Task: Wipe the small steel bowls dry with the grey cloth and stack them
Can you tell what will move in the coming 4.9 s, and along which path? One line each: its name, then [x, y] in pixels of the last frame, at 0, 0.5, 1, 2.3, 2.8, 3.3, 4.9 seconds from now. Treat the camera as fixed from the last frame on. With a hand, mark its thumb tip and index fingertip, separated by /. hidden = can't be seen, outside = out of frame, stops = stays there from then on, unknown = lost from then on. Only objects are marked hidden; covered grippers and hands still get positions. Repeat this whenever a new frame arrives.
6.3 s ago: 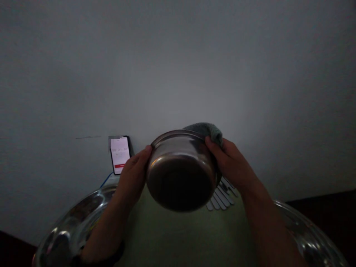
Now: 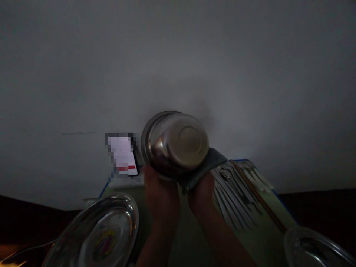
plain steel bowl: [175, 145] [174, 144] [174, 142] [165, 150] [166, 149] [171, 158] [177, 169]
grey cloth: [203, 168] [198, 161] [190, 161] [171, 172] [167, 171] [176, 167] [202, 160]
right hand: [200, 160]/[190, 158] [195, 172]/[219, 144] [179, 175]/[206, 143] [175, 179]/[178, 142] [165, 184]/[174, 145] [174, 176]/[180, 147] [207, 148]/[201, 140]

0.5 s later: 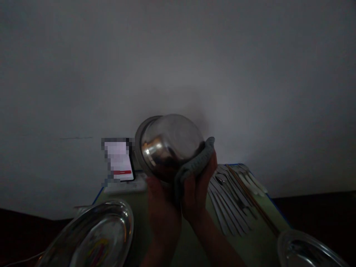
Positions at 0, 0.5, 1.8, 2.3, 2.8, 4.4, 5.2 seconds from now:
plain steel bowl: [171, 149] [170, 147] [162, 155] [163, 154] [168, 162] [173, 174] [161, 206]
grey cloth: [194, 165] [185, 165] [167, 177] [163, 176] [172, 171] [198, 165] [172, 177]
right hand: [190, 176]/[213, 149] [175, 179]/[200, 148] [171, 183]/[174, 147] [161, 188]/[170, 150] [170, 180]/[176, 152] [202, 153]/[197, 145] [168, 184]/[164, 164]

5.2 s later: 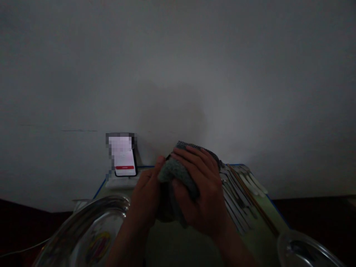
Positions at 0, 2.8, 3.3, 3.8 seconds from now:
plain steel bowl: [166, 200] [161, 191] [164, 171] hidden
grey cloth: [179, 172] [156, 176] [188, 164] [163, 181]
left hand: [163, 161]/[170, 179] [152, 154]/[162, 161] [133, 154]/[144, 152] [168, 167]/[173, 181]
right hand: [176, 179]/[171, 159] [163, 189]/[159, 163] [196, 160]/[196, 141] [176, 181]/[177, 151]

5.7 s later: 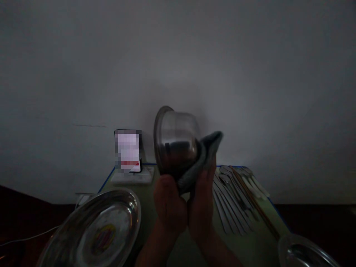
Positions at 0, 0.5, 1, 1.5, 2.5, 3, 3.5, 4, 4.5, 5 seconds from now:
plain steel bowl: [176, 144] [200, 177] [212, 189] [224, 205] [248, 256] outside outside hidden hidden hidden
grey cloth: [202, 159] [215, 149] [198, 193] stops
stack of nested steel bowls: [307, 252] [307, 252] [307, 252] [307, 252] outside outside outside outside stops
steel bowl with yellow and red sticker: [96, 232] [96, 232] [96, 232] [96, 232] [96, 232] [96, 232] [96, 232] [96, 232] [96, 232] [94, 246]
left hand: [171, 165]/[179, 184] [190, 168]/[180, 200] [223, 212]/[191, 213] [207, 203]/[196, 181] [231, 234]/[224, 217] [245, 248]/[245, 241] outside/[266, 241] outside [149, 234]/[132, 244] [146, 232]/[136, 240]
right hand: [193, 178]/[211, 152] [226, 149]/[213, 145] [247, 174]/[218, 169] [258, 215]/[245, 186] outside/[340, 262] [305, 264]/[294, 235] [323, 251]/[318, 237] [259, 239]/[251, 218] [192, 211]/[193, 194] [190, 214]/[192, 194]

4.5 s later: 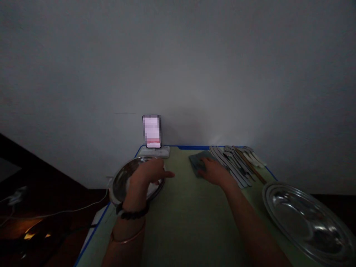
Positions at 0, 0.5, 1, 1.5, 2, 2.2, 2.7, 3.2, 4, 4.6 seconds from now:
grey cloth: [200, 162] [200, 162] [200, 162] [200, 162] [200, 162] [200, 167] [209, 168] [214, 145] [212, 147] [192, 168]
steel bowl with yellow and red sticker: [133, 181] [137, 184] [154, 160] [191, 147] [181, 140] [164, 135] [170, 138] [192, 149] [219, 156] hidden
left hand: [171, 177]/[161, 178] [168, 179]/[163, 182] [159, 159]/[156, 162] [187, 160]/[186, 145] [164, 136]/[170, 133] [154, 134]/[157, 129] [159, 136]/[160, 131] [178, 132]/[174, 129] [210, 149]/[205, 134] unknown
right hand: [199, 171]/[200, 162] [199, 175]/[199, 165] [189, 160]/[184, 162] [206, 145]/[199, 143] unknown

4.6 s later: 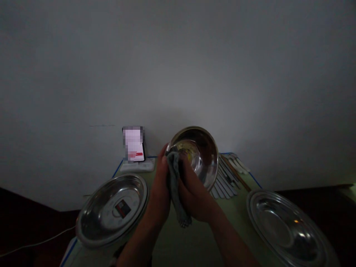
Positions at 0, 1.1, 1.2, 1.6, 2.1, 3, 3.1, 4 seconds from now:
grey cloth: [177, 185] [182, 157] [184, 155] [185, 163] [231, 143] [198, 158] [196, 159] [176, 154]
steel bowl with yellow and red sticker: hidden [165, 153] [166, 153] [167, 154] [172, 159] [190, 181] [189, 183] [153, 164]
right hand: [172, 175]/[167, 161] [185, 165]/[186, 152] [181, 166]/[184, 153] [181, 184]/[169, 173] [227, 146]/[221, 141] [195, 156]/[204, 146] [195, 155]/[202, 147] [174, 148]/[177, 143]

